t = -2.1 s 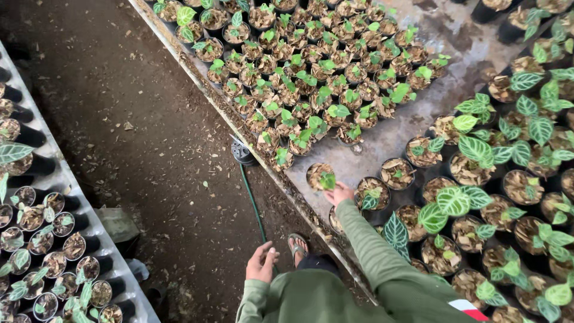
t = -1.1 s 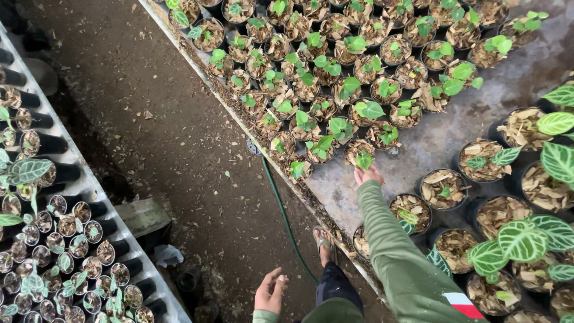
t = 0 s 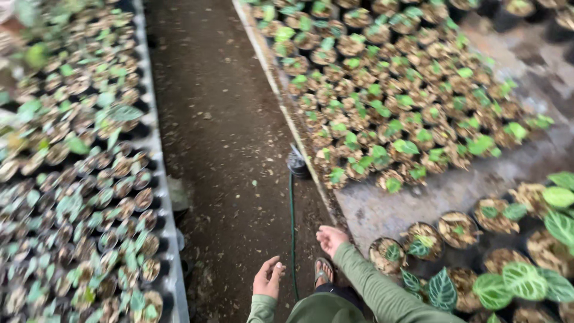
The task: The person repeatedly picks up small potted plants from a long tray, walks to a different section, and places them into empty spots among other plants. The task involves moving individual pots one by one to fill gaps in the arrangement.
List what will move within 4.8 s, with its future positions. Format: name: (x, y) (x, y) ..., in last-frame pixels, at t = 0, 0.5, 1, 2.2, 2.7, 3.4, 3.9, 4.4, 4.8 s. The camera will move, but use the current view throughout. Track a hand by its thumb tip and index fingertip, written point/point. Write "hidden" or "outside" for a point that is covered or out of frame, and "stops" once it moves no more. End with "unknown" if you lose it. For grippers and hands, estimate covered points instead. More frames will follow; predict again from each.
left hand: (279, 265)/(278, 257) outside/(216, 316) outside outside outside outside outside outside outside
right hand: (322, 226)/(319, 224) (245, 260)/(241, 261) outside outside outside outside outside outside outside

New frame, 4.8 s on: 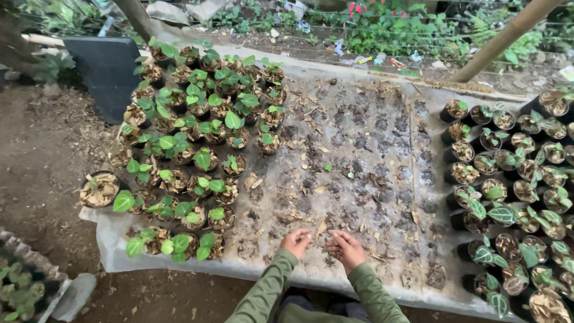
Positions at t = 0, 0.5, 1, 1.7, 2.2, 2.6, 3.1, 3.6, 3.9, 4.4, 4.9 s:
small black pot with green-leaf seedling: (267, 141) (267, 141) (267, 141) (273, 143) (292, 178) (331, 217) (399, 301) outside outside outside outside
left hand: (309, 236)/(310, 231) (277, 165)/(274, 162) (272, 143)/(264, 146) (271, 153)/(266, 154) (286, 185)/(284, 183) (318, 218)/(313, 210) (375, 289)/(375, 280) outside outside (502, 315)/(504, 317) outside
right hand: (336, 234)/(330, 232) (327, 221)/(323, 219) (336, 230)/(332, 230) (334, 232)/(331, 232) (331, 235)/(327, 234) (348, 244)/(350, 237) (412, 322)/(409, 309) outside outside outside outside

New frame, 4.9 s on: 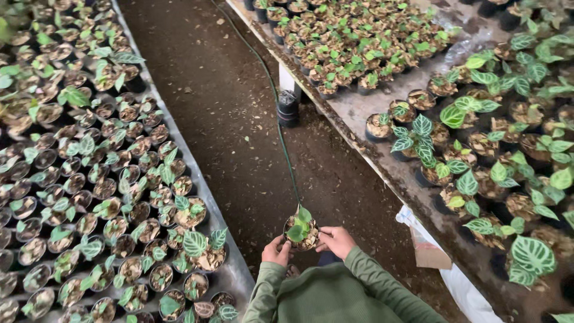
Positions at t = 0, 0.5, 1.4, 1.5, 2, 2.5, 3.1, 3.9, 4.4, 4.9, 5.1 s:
small black pot with green-leaf seedling: (302, 231) (336, 159) (372, 81) (372, 80) (373, 77) (374, 76) (356, 76) (356, 76) (356, 76) hidden hidden
left hand: (289, 241)/(287, 234) (294, 198)/(293, 193) (343, 143)/(344, 142) (340, 144)/(340, 143) (337, 146)/(337, 146) (336, 145)/(336, 145) (324, 145)/(323, 145) (297, 205)/(296, 205) (320, 262)/(317, 261) (324, 293)/(319, 292) (314, 307)/(309, 306)
right hand: (319, 234)/(314, 235) (349, 167)/(344, 168) (376, 89)/(375, 89) (376, 88)/(375, 88) (376, 85)/(376, 87) (378, 86)/(379, 90) (327, 126)/(322, 127) (288, 169)/(282, 171) (328, 239)/(320, 243) (312, 274)/(308, 279) (295, 287)/(290, 291)

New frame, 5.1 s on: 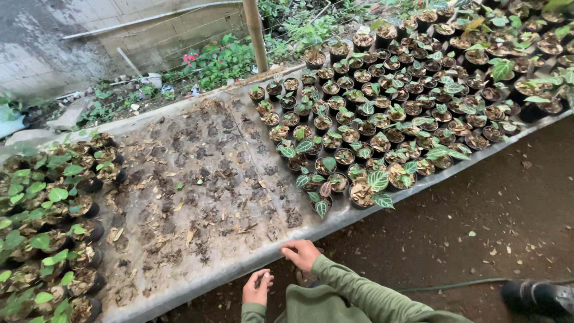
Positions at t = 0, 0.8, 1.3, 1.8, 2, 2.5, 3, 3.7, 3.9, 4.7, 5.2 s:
left hand: (267, 271)/(269, 267) (205, 270)/(209, 266) (169, 314)/(173, 309) (184, 298)/(187, 295) (196, 292)/(199, 290) (176, 275)/(178, 275) (124, 232)/(127, 233) (100, 177)/(100, 179) (104, 173)/(98, 178) (107, 178)/(107, 181) (107, 184)/(105, 186)
right hand: (284, 252)/(281, 249) (231, 255)/(230, 253) (179, 307)/(178, 303) (203, 290)/(203, 284) (217, 294)/(216, 288) (196, 274)/(198, 270) (145, 240)/(148, 238) (158, 219)/(161, 219) (166, 217)/(170, 217) (171, 222)/(177, 223) (165, 221)/(170, 221)

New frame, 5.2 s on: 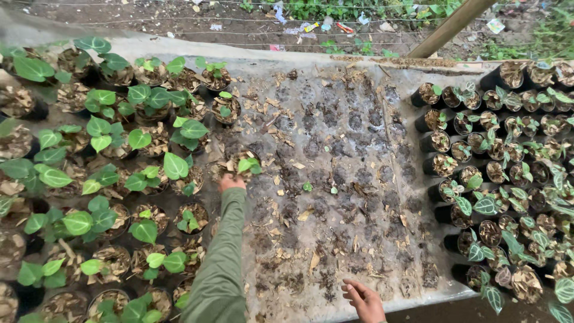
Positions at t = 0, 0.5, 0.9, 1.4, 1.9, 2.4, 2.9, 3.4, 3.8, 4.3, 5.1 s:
small black pot with seedling and heaped wood chips: (240, 167) (303, 263) (371, 322) outside outside outside outside outside outside outside outside
left hand: (238, 174)/(232, 174) (294, 269)/(287, 266) outside/(348, 315) outside outside outside outside outside outside outside outside
right hand: (348, 284)/(344, 277) (356, 303)/(350, 293) outside outside outside outside outside outside outside outside outside

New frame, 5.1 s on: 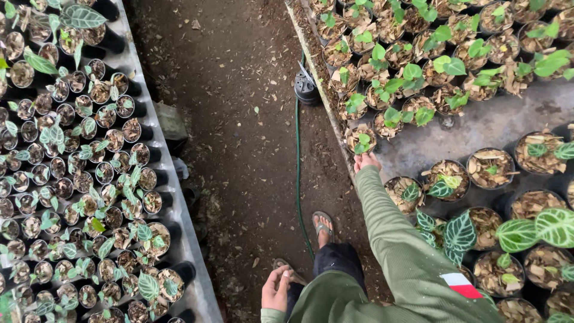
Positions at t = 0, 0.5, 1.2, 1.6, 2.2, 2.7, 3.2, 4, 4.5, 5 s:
small black pot with seedling and heaped wood chips: (361, 140) (356, 128) (347, 133) (347, 133) (347, 133) hidden hidden hidden hidden hidden
left hand: (286, 274)/(288, 268) (290, 264)/(292, 259) (291, 261)/(292, 256) (274, 275)/(274, 268) outside outside outside outside outside outside
right hand: (365, 149)/(367, 147) (362, 137)/(367, 135) (351, 155)/(353, 151) (286, 231)/(282, 232) (218, 270)/(215, 272) outside outside outside outside outside

